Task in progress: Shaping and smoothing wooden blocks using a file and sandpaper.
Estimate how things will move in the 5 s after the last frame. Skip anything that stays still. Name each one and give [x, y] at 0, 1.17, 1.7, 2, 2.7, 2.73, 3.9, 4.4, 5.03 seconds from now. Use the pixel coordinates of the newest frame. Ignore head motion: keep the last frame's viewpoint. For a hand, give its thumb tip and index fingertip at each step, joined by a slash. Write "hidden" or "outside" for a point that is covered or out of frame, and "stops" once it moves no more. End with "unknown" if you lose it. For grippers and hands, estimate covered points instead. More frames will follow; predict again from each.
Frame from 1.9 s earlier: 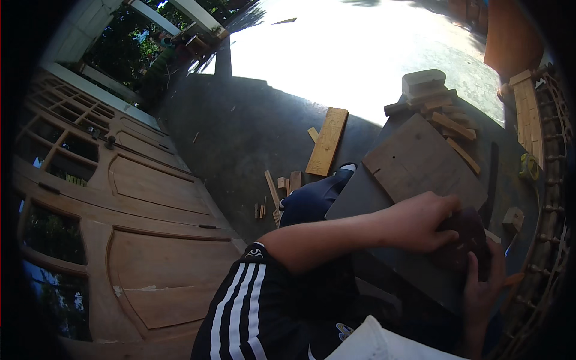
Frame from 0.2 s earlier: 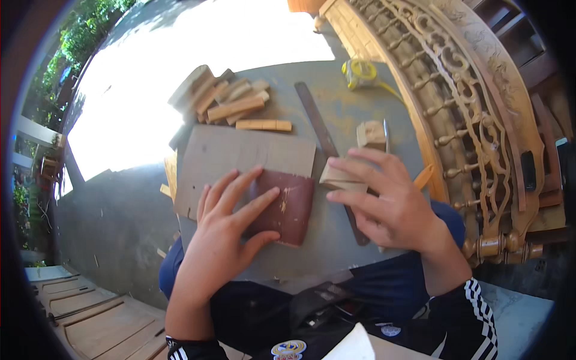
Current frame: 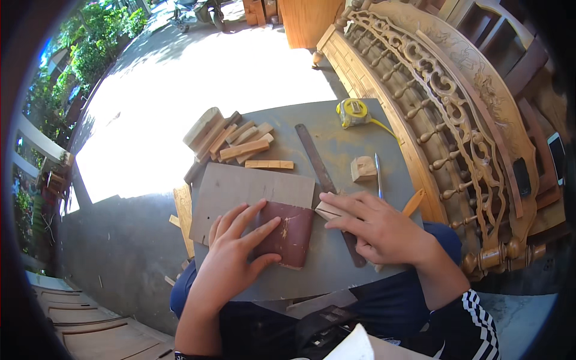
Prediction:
dark red sandpaper sheet: [284, 234] [284, 234] [286, 230] [294, 230] [296, 217] [296, 216] [293, 236] [295, 221] [284, 225]
tapered wooden block with a lengthwise line: [335, 211] [300, 218] [322, 192] stops
small notched wooden block: [364, 168] hidden hidden [374, 167] [309, 243] [309, 239] [309, 252] [307, 243] [295, 261]
left hand: [275, 258]/[276, 218] [262, 250]/[270, 213] [267, 251]/[264, 215] [288, 245]/[274, 212] [292, 245]/[281, 211] [292, 245]/[281, 209] [289, 251]/[285, 217] [288, 239]/[284, 207] [269, 247]/[276, 213]
right hand: [358, 239]/[331, 223] [321, 246]/[316, 227] [357, 198]/[345, 159] [385, 174]/[380, 143] [319, 242]/[308, 222] [321, 239]/[308, 218] [331, 255]/[307, 236] [323, 250]/[312, 226] [309, 270]/[300, 247]

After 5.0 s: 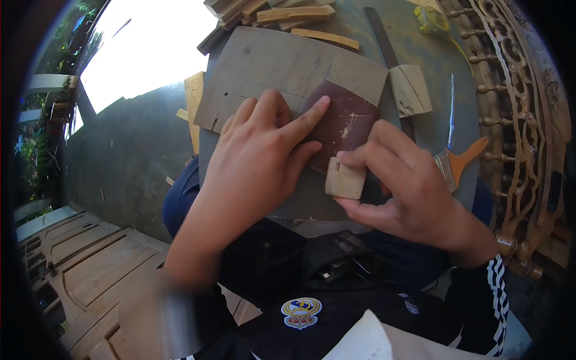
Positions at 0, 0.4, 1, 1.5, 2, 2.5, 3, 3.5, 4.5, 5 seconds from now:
dark red sandpaper sheet: [338, 124] [336, 136] [337, 134] [343, 135] [345, 131] [345, 121] [343, 122] [344, 122] [345, 124] [347, 133]
small notched wooden block: [346, 178] [371, 129] [373, 136] [359, 177] [383, 114] [358, 152] [349, 162] [381, 111] [358, 152] [384, 115]
left hand: [310, 150]/[329, 106] [310, 151]/[331, 105] [311, 147]/[329, 104] [314, 147]/[331, 106] [321, 145]/[331, 104] stops
right hand: [355, 193]/[356, 159] [366, 162]/[373, 131] [369, 164]/[371, 128] [374, 181]/[364, 144] [379, 139]/[383, 104] [370, 162]/[368, 129] [365, 163]/[368, 131] [373, 146]/[383, 109] [375, 151]/[384, 117] [373, 154]/[379, 121]

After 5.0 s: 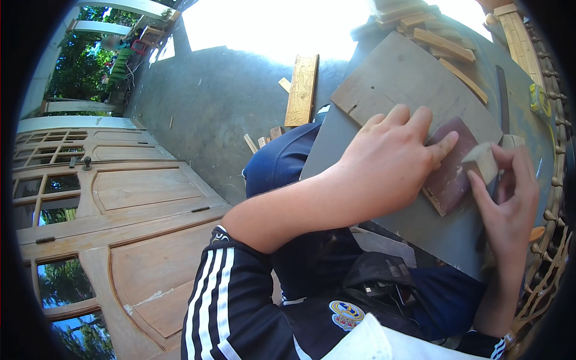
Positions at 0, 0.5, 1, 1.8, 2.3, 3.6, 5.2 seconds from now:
dark red sandpaper sheet: [448, 166] [448, 156] [439, 162] [449, 155] [442, 166] [444, 159] [442, 139]
small notched wooden block: [481, 163] [441, 198] [456, 159] [442, 201] [465, 161] [472, 155] [444, 170]
left hand: [424, 166]/[446, 138] [419, 165]/[440, 135] [411, 172]/[438, 135] [410, 170]/[436, 133] [409, 169]/[437, 134] [414, 159]/[449, 133] [408, 156]/[443, 130]
right hand: [461, 193]/[477, 166] [445, 211]/[460, 178] [459, 186]/[477, 156] [449, 210]/[461, 182] [462, 189]/[475, 159] [472, 188]/[484, 152] [461, 180]/[474, 150]

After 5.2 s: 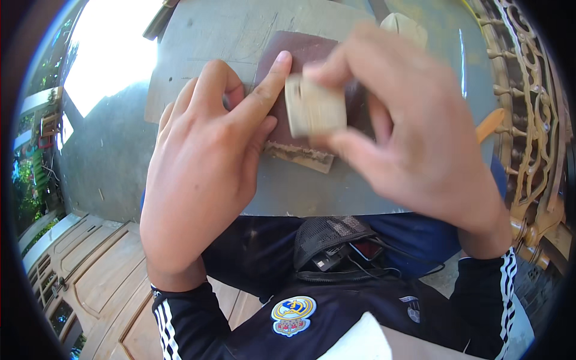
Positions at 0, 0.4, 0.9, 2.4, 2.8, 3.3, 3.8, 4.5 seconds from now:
dark red sandpaper sheet: [297, 67] [313, 79] [314, 94] [307, 85] [311, 92] [315, 97] [317, 91] [326, 93]
small notched wooden block: [316, 106] [338, 119] [391, 51] [333, 122] [368, 89] [393, 97] [372, 58] [376, 73]
left hand: [259, 116]/[292, 55] [261, 118]/[294, 56] [263, 121]/[295, 59] [270, 116]/[298, 57] [264, 116]/[300, 51] [262, 118]/[297, 56] [274, 115]/[303, 55] [295, 112]/[307, 60]
right hand: [356, 104]/[348, 55] [361, 143]/[351, 91] [423, 37]/[364, 41] [340, 143]/[309, 88] [374, 114]/[343, 53] [391, 128]/[353, 45] [380, 90]/[354, 37] [388, 108]/[370, 69]

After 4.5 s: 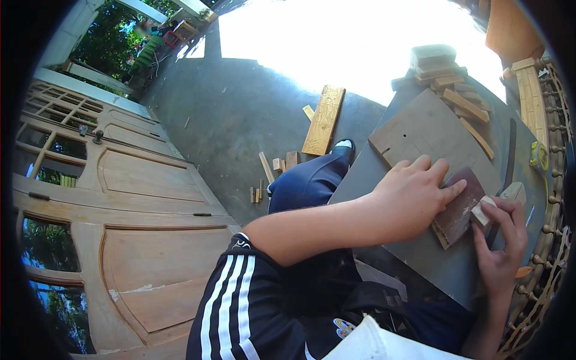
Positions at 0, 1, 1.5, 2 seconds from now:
dark red sandpaper sheet: [456, 207] [463, 210] [488, 166] [458, 137]
small notched wooden block: [484, 211] [481, 216] [504, 210] [496, 198]
left hand: [436, 207]/[458, 183] [457, 218]/[463, 187] [466, 181]/[472, 157] [447, 153]/[450, 132]
right hand: [477, 233]/[484, 208] [477, 223]/[484, 197] [491, 224]/[507, 205] [486, 209]/[501, 192]

